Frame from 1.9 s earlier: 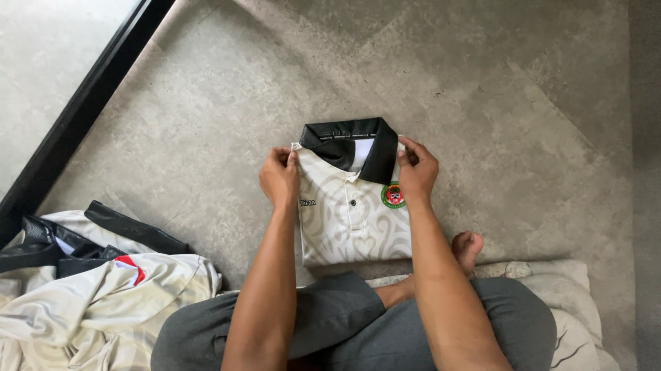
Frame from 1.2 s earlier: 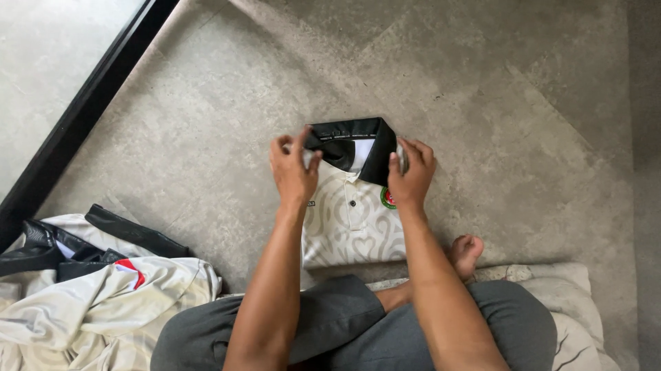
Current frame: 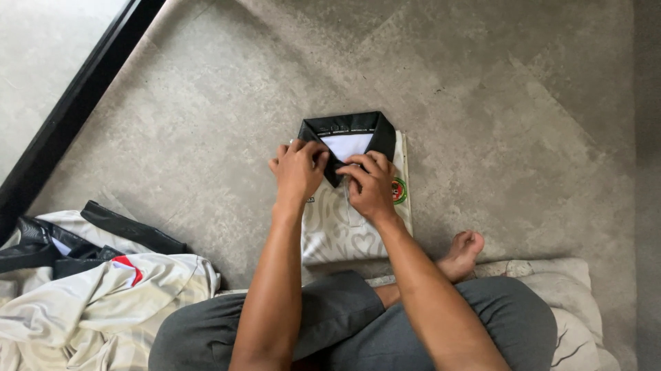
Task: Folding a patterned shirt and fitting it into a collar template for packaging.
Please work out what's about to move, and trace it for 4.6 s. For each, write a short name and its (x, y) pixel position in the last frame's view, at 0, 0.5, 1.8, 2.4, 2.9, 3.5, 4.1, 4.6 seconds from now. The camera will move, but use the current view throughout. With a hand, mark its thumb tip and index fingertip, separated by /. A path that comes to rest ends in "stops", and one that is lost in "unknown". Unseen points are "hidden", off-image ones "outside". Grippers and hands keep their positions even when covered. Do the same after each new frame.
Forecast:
left hand: (323, 160)/(327, 153) (326, 161)/(326, 151) (317, 162)/(304, 140) (299, 175)/(290, 172) (301, 184)/(292, 177) (352, 194)/(322, 165) (321, 176)/(291, 154) (305, 157)/(283, 159)
right hand: (349, 179)/(337, 176) (342, 176)/(339, 170) (364, 167)/(364, 158) (403, 172)/(407, 171) (403, 176)/(411, 173) (369, 180)/(389, 151) (412, 156)/(426, 140) (393, 145)/(405, 143)

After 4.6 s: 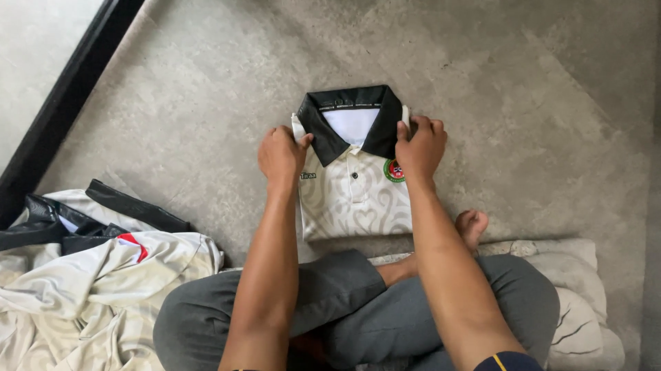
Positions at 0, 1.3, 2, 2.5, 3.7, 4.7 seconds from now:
folded cream polo shirt with black collar: (353, 168) (359, 171) (515, 281) outside outside outside
left hand: (312, 139)/(291, 142) (292, 128)/(304, 134) (431, 238)/(446, 231) outside/(627, 363) outside outside
right hand: (399, 125)/(411, 122) (425, 124)/(413, 125) (660, 244)/(641, 237) outside outside outside

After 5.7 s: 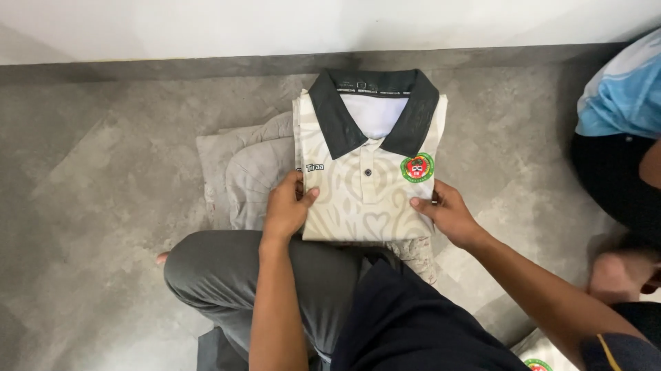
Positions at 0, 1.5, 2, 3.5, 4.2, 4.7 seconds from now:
folded cream polo shirt with black collar: (368, 165) (369, 156) (369, 156) (359, 180) stops
stack of folded cream polo shirts: (364, 171) (364, 171) (364, 171) (358, 184) stops
left hand: (316, 190)/(310, 182) (412, 215)/(380, 171) (410, 207)/(379, 163) (313, 178)/(299, 177) (320, 180)/(305, 183) (322, 182)/(303, 184)
right hand: (407, 202)/(411, 190) (348, 132)/(328, 101) (350, 125)/(334, 93) (408, 173)/(413, 166) (406, 164)/(403, 167) (402, 166)/(406, 163)

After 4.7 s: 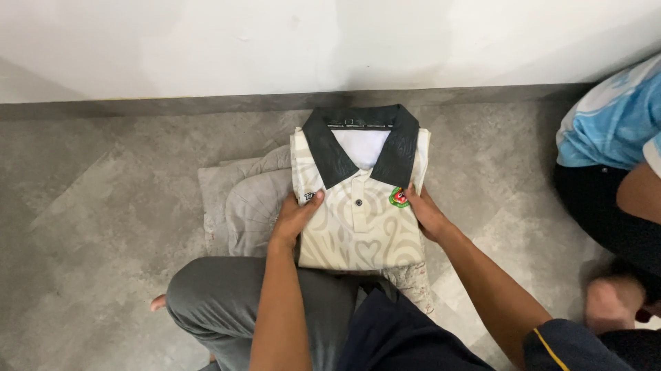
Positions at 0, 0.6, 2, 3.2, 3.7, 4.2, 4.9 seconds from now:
folded cream polo shirt with black collar: (359, 193) (366, 190) (432, 182) (428, 182) (430, 188) (446, 187) (411, 159)
stack of folded cream polo shirts: (357, 196) (363, 193) (427, 186) (419, 186) (421, 193) (435, 194) (406, 165)
left hand: (330, 191)/(310, 193) (332, 192)/(314, 194) (382, 179)/(370, 168) (379, 214)/(369, 192) (386, 234)/(381, 206) (380, 239)/(383, 208) (400, 204)/(403, 167)
right hand: (405, 180)/(408, 177) (417, 181)/(403, 190) (494, 170)/(483, 168) (465, 173)/(469, 172) (470, 193)/(477, 193) (473, 190)/(508, 165) (390, 203)/(397, 175)

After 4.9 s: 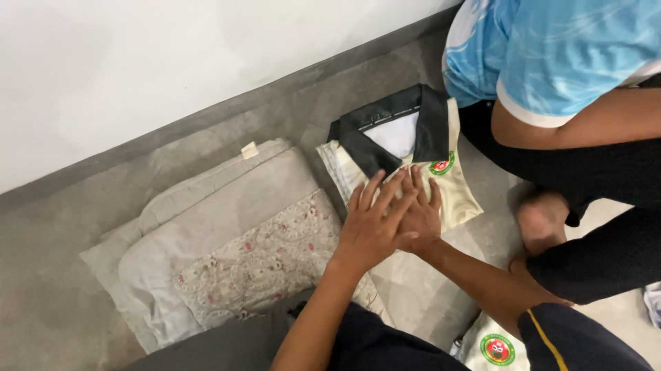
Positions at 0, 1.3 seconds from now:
left hand: (421, 233)/(416, 192) (394, 207)/(399, 150)

